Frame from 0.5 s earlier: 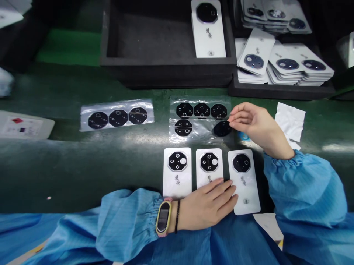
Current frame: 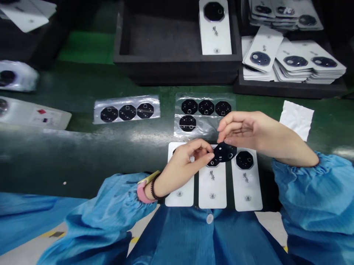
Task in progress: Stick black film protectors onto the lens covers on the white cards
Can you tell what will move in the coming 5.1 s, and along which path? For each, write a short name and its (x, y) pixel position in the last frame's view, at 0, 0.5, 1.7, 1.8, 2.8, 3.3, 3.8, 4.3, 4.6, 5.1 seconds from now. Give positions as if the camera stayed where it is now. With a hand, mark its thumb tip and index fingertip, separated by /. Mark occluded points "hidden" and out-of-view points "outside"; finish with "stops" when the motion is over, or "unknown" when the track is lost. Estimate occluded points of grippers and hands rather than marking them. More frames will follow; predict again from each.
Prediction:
black octagonal film protector: (225, 152) (213, 152) (210, 158) (210, 158) (211, 157) (211, 157) (210, 157) (209, 157) (207, 156) (211, 157)
left hand: (212, 152)/(211, 155) (204, 154)/(201, 160) (204, 182)/(209, 170) (204, 182)/(209, 170) (206, 183)/(210, 170) stops
right hand: (223, 142)/(221, 134) (216, 146)/(221, 139) (212, 149)/(214, 152) (212, 149)/(213, 152) (218, 147)/(215, 154) (219, 148)/(214, 155) (219, 151)/(213, 159) (216, 151)/(209, 157) (211, 155)/(208, 159) (222, 158)/(217, 159)

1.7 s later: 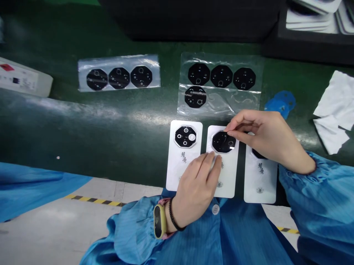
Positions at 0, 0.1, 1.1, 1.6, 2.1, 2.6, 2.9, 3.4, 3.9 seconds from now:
right hand: (227, 130)/(230, 134) (228, 130)/(229, 134) (234, 129)/(230, 137) (236, 130)/(228, 138) (235, 133)/(226, 143) (232, 133)/(221, 140) (226, 138)/(220, 142) (241, 143)/(231, 144) (256, 140)/(234, 135)

